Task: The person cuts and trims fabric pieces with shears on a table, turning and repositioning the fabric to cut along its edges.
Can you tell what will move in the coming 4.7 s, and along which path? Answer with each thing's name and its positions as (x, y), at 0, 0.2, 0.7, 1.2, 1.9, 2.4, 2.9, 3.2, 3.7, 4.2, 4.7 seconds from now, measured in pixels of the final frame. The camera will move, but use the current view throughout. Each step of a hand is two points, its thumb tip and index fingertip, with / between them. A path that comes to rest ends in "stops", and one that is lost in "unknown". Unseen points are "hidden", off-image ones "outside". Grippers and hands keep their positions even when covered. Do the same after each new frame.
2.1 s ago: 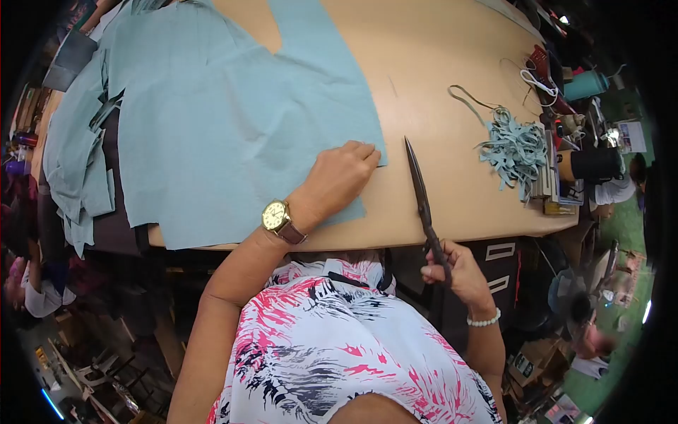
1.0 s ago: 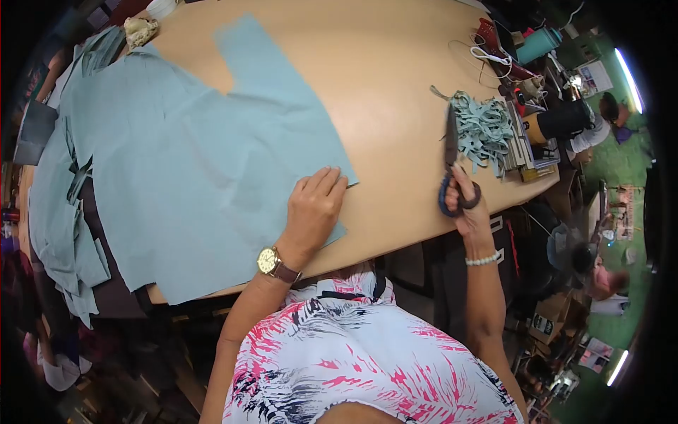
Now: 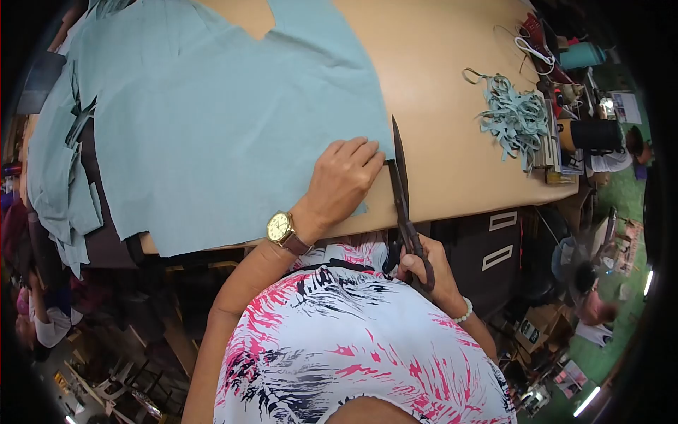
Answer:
large dark tailor's shears: (405, 220) (404, 221) (406, 223) (406, 224) (402, 214) (401, 216) (401, 219) (403, 220) (396, 203) (396, 206) (398, 208)
right hand: (397, 260)/(407, 259) (396, 260)/(407, 259) (396, 261)/(410, 264) (396, 260)/(411, 266) (398, 252)/(406, 256) (397, 251)/(404, 257) (395, 250)/(403, 258) (398, 254)/(404, 259) (399, 232)/(396, 243) (394, 235)/(393, 244) (391, 236)/(393, 245)

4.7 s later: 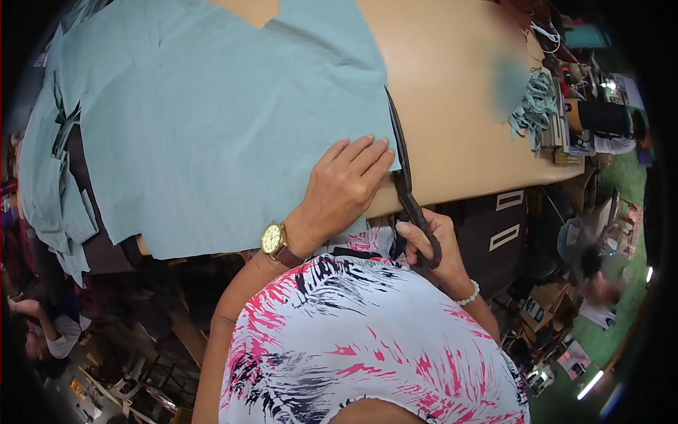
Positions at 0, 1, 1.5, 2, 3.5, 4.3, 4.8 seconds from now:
large dark tailor's shears: (406, 193) (410, 180) (416, 177) (414, 170) (402, 204) (396, 181) (399, 186)
large light blue fabric piece with a narrow extension: (242, 129) (242, 128) (246, 130) (243, 134) (229, 171) (233, 174) (235, 176)
left hand: (376, 171)/(389, 152) (376, 184)/(392, 162) (377, 188)/(391, 166) (374, 192)/(392, 172) (354, 134)/(362, 103) (353, 145)/(362, 120) (354, 145)/(361, 122)
right hand: (399, 224)/(401, 232) (409, 211)/(411, 225) (415, 206)/(417, 221) (412, 194)/(414, 209) (405, 239)/(409, 246) (401, 219)/(405, 228) (396, 225)/(404, 231)

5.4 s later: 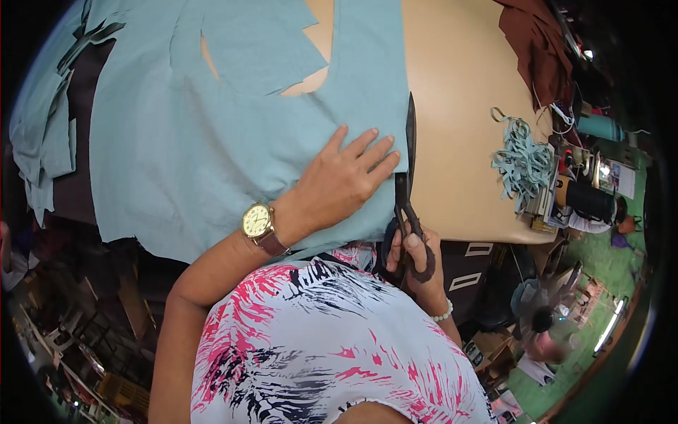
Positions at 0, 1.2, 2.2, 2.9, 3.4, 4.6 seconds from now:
large dark tailor's shears: (404, 199) (407, 193) (414, 184) (422, 161) (421, 165) (426, 151)
large light blue fabric piece with a narrow extension: (249, 157) (249, 149) (243, 143) (242, 144) (242, 145) hidden
left hand: (375, 173)/(390, 155) (372, 180)/(395, 160) (373, 184)/(399, 162) (375, 196)/(398, 174) (371, 197)/(396, 175) unknown
right hand: (406, 235)/(398, 247) (402, 225)/(395, 239) (401, 206)/(403, 226) (416, 174)/(410, 201) (413, 178)/(407, 201) (419, 162)/(413, 191)

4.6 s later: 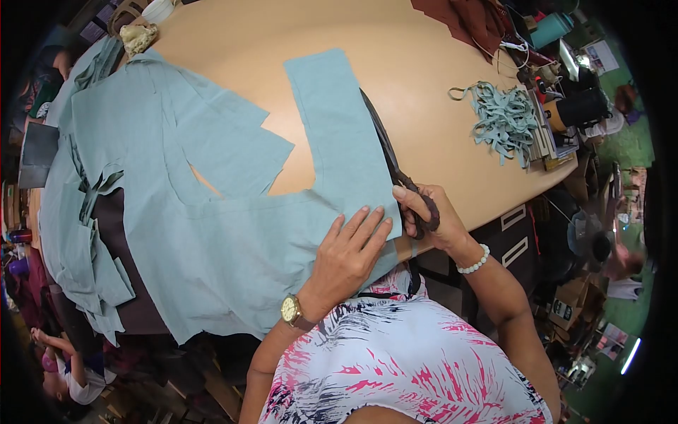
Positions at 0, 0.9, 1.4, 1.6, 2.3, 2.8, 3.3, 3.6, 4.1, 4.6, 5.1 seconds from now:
large dark tailor's shears: (398, 176) (399, 180) (392, 162) (392, 163) (404, 166) (381, 122) (369, 138) (369, 145) (381, 149) (382, 162) (378, 159)
large light blue fabric piece with a narrow extension: hidden (258, 245) (255, 249) (255, 248) (323, 226) (293, 201) (283, 212) (296, 221) (299, 236) (301, 242) (299, 231)
right hand: (395, 190)/(405, 213) (391, 193)/(400, 212) (389, 170)/(397, 195) (389, 170)/(397, 196) (388, 189)/(397, 199) (364, 184)/(390, 177) (370, 220)/(349, 179) (374, 222)/(344, 179) (374, 212)/(344, 170) (365, 217)/(349, 178) (353, 208)/(356, 184)

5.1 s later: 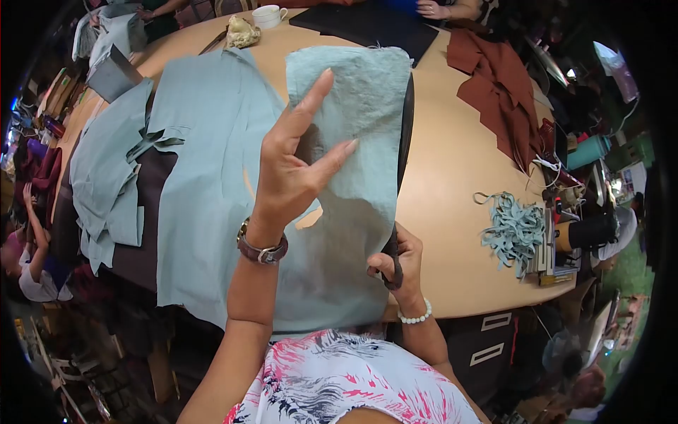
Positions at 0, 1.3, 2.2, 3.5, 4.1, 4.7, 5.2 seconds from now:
large dark tailor's shears: (394, 228) (387, 256) (450, 191) (450, 191) (450, 191) (450, 191) (446, 208)
large light blue fabric piece with a narrow extension: (323, 254) (325, 283) (298, 290) (395, 293) (366, 197) (238, 163) (246, 171)
left hand: (348, 148)/(329, 78) (346, 210)/(332, 149) (244, 192)/(258, 149) (273, 277)/(241, 247) (223, 112)/(245, 104) (351, 236)/(348, 191) (380, 228)/(394, 214)
right hand: (363, 257)/(371, 243) (356, 271)/(371, 270) (378, 245)/(382, 228) (575, 147)/(558, 115) (618, 225)/(612, 204) (394, 205)/(384, 201) (442, 238)/(450, 232)

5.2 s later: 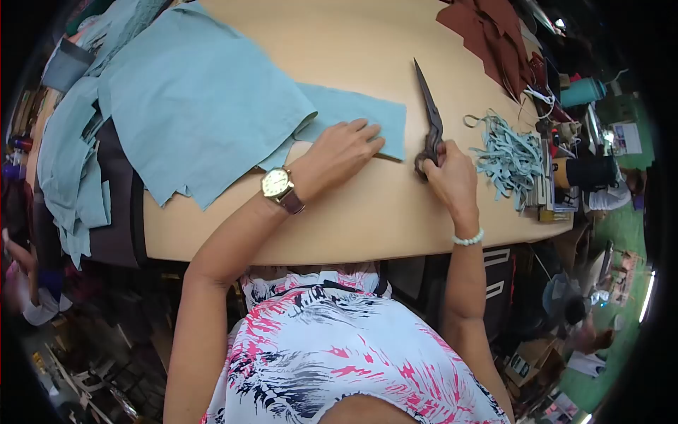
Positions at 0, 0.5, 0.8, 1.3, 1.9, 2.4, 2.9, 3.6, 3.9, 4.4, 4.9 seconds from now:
large dark tailor's shears: (434, 127) (431, 232) (417, 214) (416, 207) (417, 212) (421, 216) (418, 221) (417, 225) (415, 232) (417, 219) (414, 211)
large light blue fabric piece with a narrow extension: (201, 111) (221, 105) (223, 101) (221, 103) (224, 101) (231, 100) (231, 101) (236, 101) (239, 103) (233, 107) (227, 111)
left hand: (360, 154)/(374, 137) (396, 142)/(407, 132) (394, 149)/(407, 140) (392, 158)/(407, 146) (393, 157)/(406, 146) (393, 157)/(407, 147) (393, 158)/(408, 148) (393, 160)/(408, 150) (393, 160)/(408, 150) (398, 167)/(412, 157) (400, 172)/(410, 162)
right hand: (432, 162)/(441, 155) (421, 262)/(420, 268) (412, 248)/(407, 258) (411, 239)/(408, 252) (410, 241)/(405, 253) (416, 243)/(408, 257) (409, 250)/(401, 257) (409, 249)/(402, 262) (400, 258)/(397, 264) (415, 247)/(409, 261) (420, 240)/(410, 258)

